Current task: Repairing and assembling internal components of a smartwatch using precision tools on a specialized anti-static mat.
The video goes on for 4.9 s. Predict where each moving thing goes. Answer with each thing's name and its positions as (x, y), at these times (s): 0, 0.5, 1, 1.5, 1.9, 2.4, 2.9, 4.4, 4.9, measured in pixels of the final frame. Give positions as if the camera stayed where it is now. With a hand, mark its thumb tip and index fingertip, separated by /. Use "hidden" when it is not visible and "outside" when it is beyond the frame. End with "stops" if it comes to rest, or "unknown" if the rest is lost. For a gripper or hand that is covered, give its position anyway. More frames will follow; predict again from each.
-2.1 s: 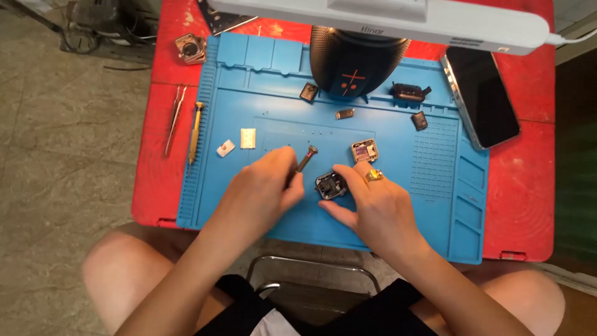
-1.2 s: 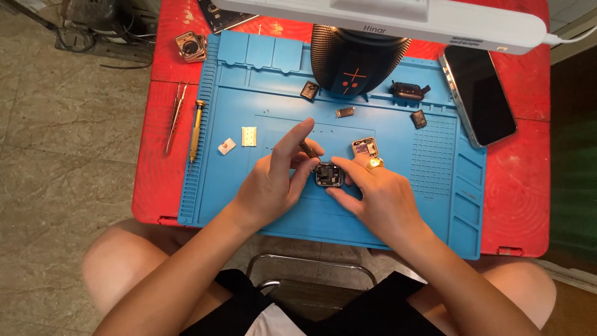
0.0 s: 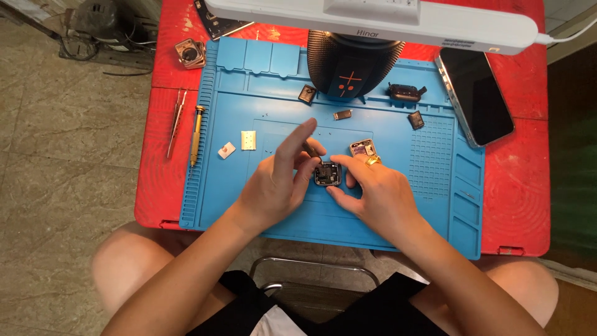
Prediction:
brown-handled precision screwdriver: (310, 150) (306, 148) (297, 143) (299, 145) (302, 147) (259, 124) (272, 133) (313, 154) (298, 145)
left hand: (312, 161)/(308, 122) (310, 157)/(306, 119) (307, 153)/(295, 112) (308, 155)/(295, 113) (309, 156)/(300, 117) (272, 130)/(237, 87) (285, 145)/(262, 104) (315, 162)/(324, 131) (302, 152)/(297, 117)

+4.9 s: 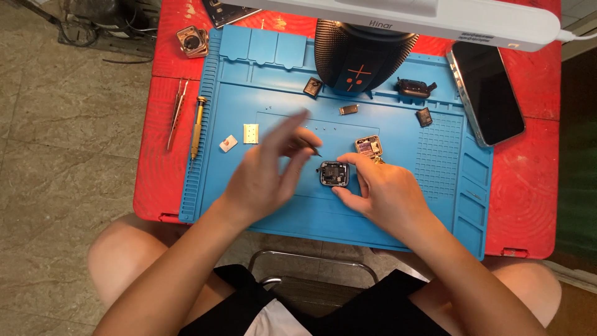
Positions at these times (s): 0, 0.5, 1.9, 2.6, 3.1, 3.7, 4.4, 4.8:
brown-handled precision screwdriver: (302, 141) (308, 148) (298, 132) (295, 131) stops
left hand: (306, 148)/(303, 111) (314, 156)/(314, 120) (304, 145)/(300, 105) (303, 145)/(298, 105) (302, 144)/(297, 104) (303, 144)/(299, 105) (301, 143)/(297, 103) (302, 139)/(300, 97)
right hand: (343, 190)/(340, 161) (340, 190)/(335, 161) (365, 50)/outside (371, 34)/outside (372, 38)/outside (376, 41)/outside (379, 38)/outside (384, 156)/(392, 139)

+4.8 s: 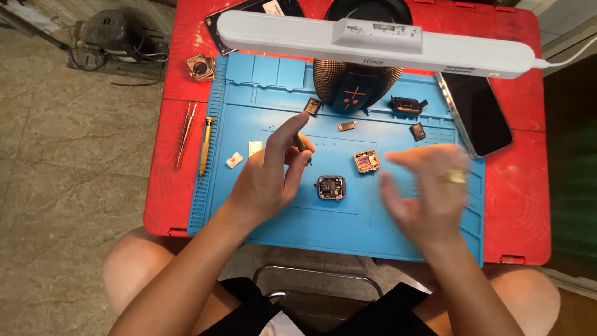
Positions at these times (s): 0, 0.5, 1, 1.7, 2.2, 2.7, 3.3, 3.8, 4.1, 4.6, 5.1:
brown-handled precision screwdriver: (299, 144) (310, 154) (311, 159) (319, 163) (320, 164) (319, 163) (259, 129) (256, 135) (286, 136) (284, 131) (293, 134)
square watch panel with pinkish circuitry: (367, 161) (367, 161) (367, 161) (367, 161) (367, 161) (367, 161) (367, 161) (367, 161) (367, 161) (382, 160) (385, 150)
left hand: (305, 154)/(303, 116) (312, 161)/(318, 131) (317, 167)/(316, 134) (323, 171)/(328, 141) (323, 172)/(328, 142) (323, 170)/(327, 142) (267, 133)/(246, 94) (261, 138)/(272, 107) (274, 159)/(296, 156) (272, 151)/(293, 154) (284, 153)/(298, 159)
right hand: (383, 168)/(390, 153) (328, 202)/(334, 173) (330, 195)/(336, 175) (336, 198)/(342, 180) (336, 198)/(342, 179) (335, 197)/(341, 179) (333, 208)/(343, 181) (334, 206)/(349, 163) (367, 177)/(372, 143) (378, 165)/(389, 152) (329, 199)/(340, 172)

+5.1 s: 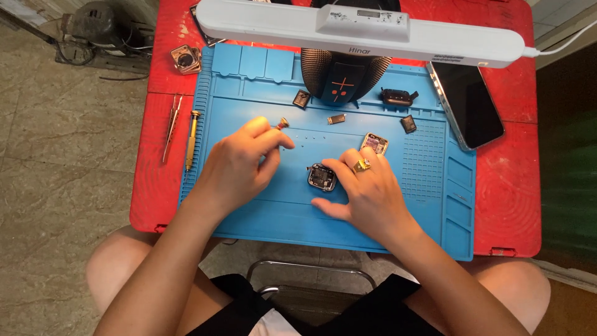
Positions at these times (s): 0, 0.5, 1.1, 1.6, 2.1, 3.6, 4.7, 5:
brown-handled precision screwdriver: (279, 127) (277, 126) (205, 121) (208, 136) (211, 149) stops
left hand: (271, 146)/(286, 153) (270, 145)/(284, 151) (210, 124)/(219, 99) (215, 132)/(219, 122) (299, 169)/(295, 148) (318, 175)/(308, 173) (321, 174)/(315, 171) (321, 172)/(316, 171)
right hand: (318, 193)/(329, 166) (319, 194)/(334, 162) (329, 187)/(337, 169) (330, 188)/(338, 169) (320, 193)/(342, 172) (326, 196)/(331, 170) stops

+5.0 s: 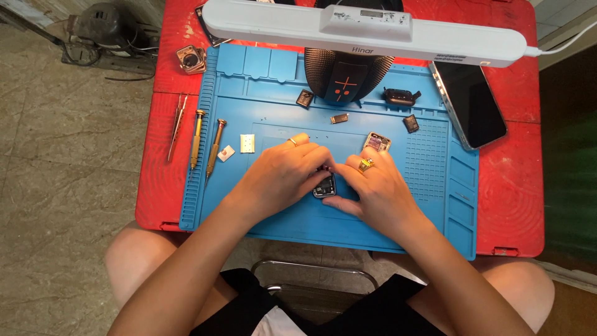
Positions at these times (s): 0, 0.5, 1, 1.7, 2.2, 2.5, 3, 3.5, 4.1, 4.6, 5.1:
left hand: (324, 171)/(319, 170) (323, 164)/(321, 167) (324, 165)/(323, 168) (325, 166)/(323, 168) (325, 161)/(322, 164) (324, 159)/(325, 160) (329, 168)/(330, 162) (324, 163)/(328, 161) (324, 162)/(329, 161) (289, 134)/(295, 134) (255, 117)/(260, 123)

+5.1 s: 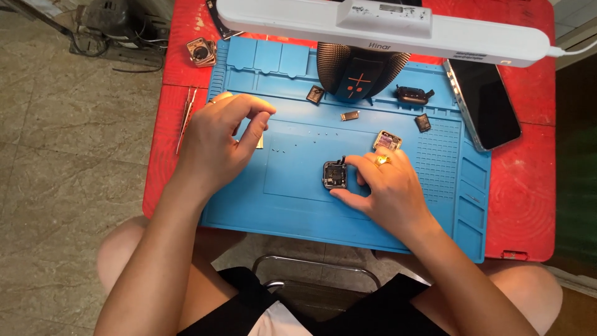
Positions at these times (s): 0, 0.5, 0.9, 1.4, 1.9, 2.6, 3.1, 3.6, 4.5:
left hand: (266, 112)/(270, 119) (264, 119)/(268, 127) (227, 97)/(241, 113) (229, 130)/(227, 130) (235, 146)/(232, 144) (241, 124)/(247, 125) (237, 110)/(247, 104) (248, 107)/(259, 107) (330, 188)/(327, 158)
right hand: (335, 187)/(347, 164) (336, 184)/(347, 162) (337, 184)/(349, 160) (366, 161)/(362, 147) (383, 151)/(372, 142) (357, 167)/(355, 156) (340, 184)/(350, 149) (339, 188)/(348, 157) (331, 185)/(344, 173)

